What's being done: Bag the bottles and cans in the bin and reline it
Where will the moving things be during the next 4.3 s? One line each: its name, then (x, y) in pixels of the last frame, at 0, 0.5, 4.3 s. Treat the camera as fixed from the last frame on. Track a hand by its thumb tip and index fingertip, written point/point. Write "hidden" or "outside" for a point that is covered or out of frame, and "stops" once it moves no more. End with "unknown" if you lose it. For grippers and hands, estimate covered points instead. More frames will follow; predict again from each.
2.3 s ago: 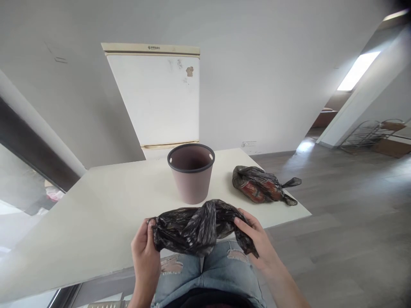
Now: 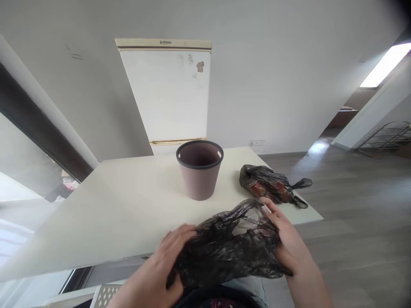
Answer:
empty black bin liner: (228, 246) (226, 267) (222, 157)
left hand: (168, 271)/(192, 233) (190, 242)/(202, 236) (160, 207)/(164, 210)
right hand: (263, 206)/(262, 200) (247, 239)/(246, 217) (192, 155)/(188, 153)

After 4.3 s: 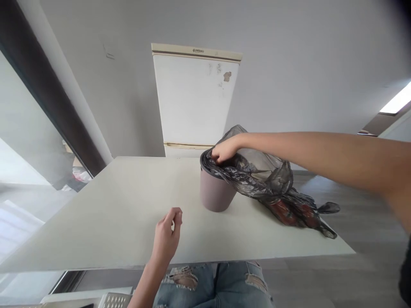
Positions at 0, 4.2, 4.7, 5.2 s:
empty black bin liner: (250, 169) (225, 183) (224, 178) (225, 176)
left hand: (180, 214)/(182, 217) (210, 202)/(201, 178) (211, 201)/(200, 175) (210, 197)/(199, 174)
right hand: (217, 163)/(213, 160) (216, 179)/(212, 175) unknown

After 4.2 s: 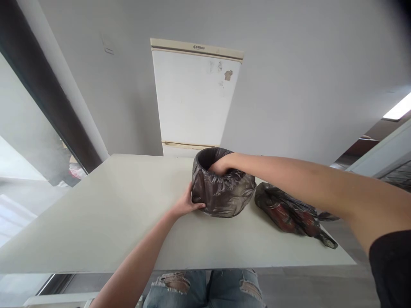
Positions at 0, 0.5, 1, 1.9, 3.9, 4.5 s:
mauve plastic bin: (215, 182) (215, 180) (214, 179) (214, 179) (271, 162) (274, 163)
empty black bin liner: (222, 185) (219, 180) (220, 177) (218, 177) (280, 157) (282, 158)
left hand: (205, 204)/(197, 179) (206, 203)/(196, 176) (206, 200)/(195, 174) (183, 180)/(186, 175) (182, 178)/(187, 182) (185, 179)/(189, 185)

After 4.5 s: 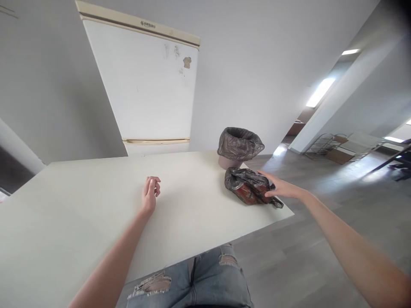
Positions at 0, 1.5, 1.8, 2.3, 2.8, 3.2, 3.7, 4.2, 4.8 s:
black bag of recyclables: (249, 187) (166, 182) (165, 177) (168, 177) (169, 177) (166, 178) (166, 178) (167, 181) (170, 180)
left hand: (153, 180)/(159, 184) (137, 179)/(137, 172) (172, 195)/(179, 193) (161, 187)/(166, 185) (139, 184)/(142, 183) (137, 184)/(142, 184) (138, 183)/(143, 186) (136, 183)/(140, 183) (132, 183)/(137, 184)
right hand: (263, 193)/(258, 171) (189, 185)/(186, 183) (184, 188)/(182, 188) (186, 176)/(184, 179) (199, 172)/(197, 174) (188, 180)/(186, 182) (186, 179)/(183, 165) (193, 174)/(187, 174) (187, 177)/(187, 178)

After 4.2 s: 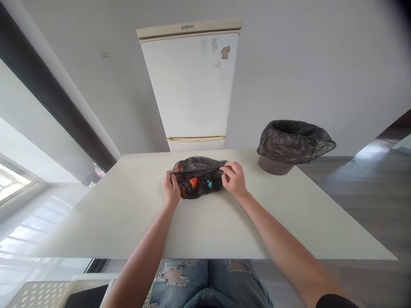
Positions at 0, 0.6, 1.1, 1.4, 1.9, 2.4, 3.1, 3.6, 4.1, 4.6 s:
clear bottle with teal cap: (207, 181) (207, 181) (207, 181) (209, 178) (212, 175) (216, 179) (149, 169) (148, 174) (155, 171) (153, 172)
left hand: (173, 174)/(177, 175) (170, 174)/(174, 176) (173, 179)/(175, 174) (200, 191)/(206, 191) (203, 188)/(208, 183) (208, 193)/(205, 177) (161, 176)/(145, 174) (161, 178)/(143, 176) (166, 172)/(147, 166) (164, 174)/(149, 172)
right hand: (225, 173)/(219, 172) (219, 175)/(219, 176) (224, 177)/(218, 179) (210, 186)/(213, 179) (225, 172)/(224, 171) (241, 162)/(234, 162) (212, 180)/(210, 181) (215, 180)/(214, 181) (218, 176)/(215, 170) (225, 175)/(226, 173)

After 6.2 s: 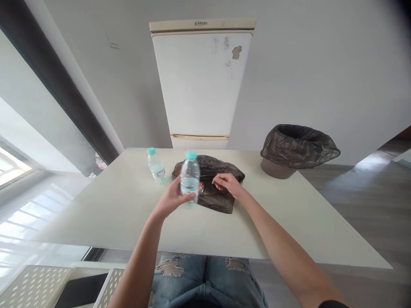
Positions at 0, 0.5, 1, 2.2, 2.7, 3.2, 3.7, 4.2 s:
black bag of recyclables: (211, 181) (211, 181) (211, 181) (217, 182) (256, 197) (254, 197) (245, 190) (237, 199)
clear bottle with teal cap: (189, 179) (146, 184) stops
orange drink can: (199, 188) (192, 186) (212, 182) (167, 197) (166, 193) stops
orange drink can: hidden hidden hidden hidden hidden hidden (216, 185) (227, 186)
left hand: (195, 193)/(193, 179) (159, 192)/(146, 185) (152, 193)/(129, 189) (175, 199)/(161, 190) (173, 197)/(159, 188) (176, 202)/(156, 192) (209, 208)/(209, 192) (205, 208)/(206, 193)
right hand: (215, 179)/(213, 184) (198, 192)/(199, 178) (215, 187)/(215, 174) (225, 211)/(224, 200) (264, 217)/(262, 217) (237, 190)/(232, 178) (215, 190)/(211, 173) (230, 192)/(233, 180)

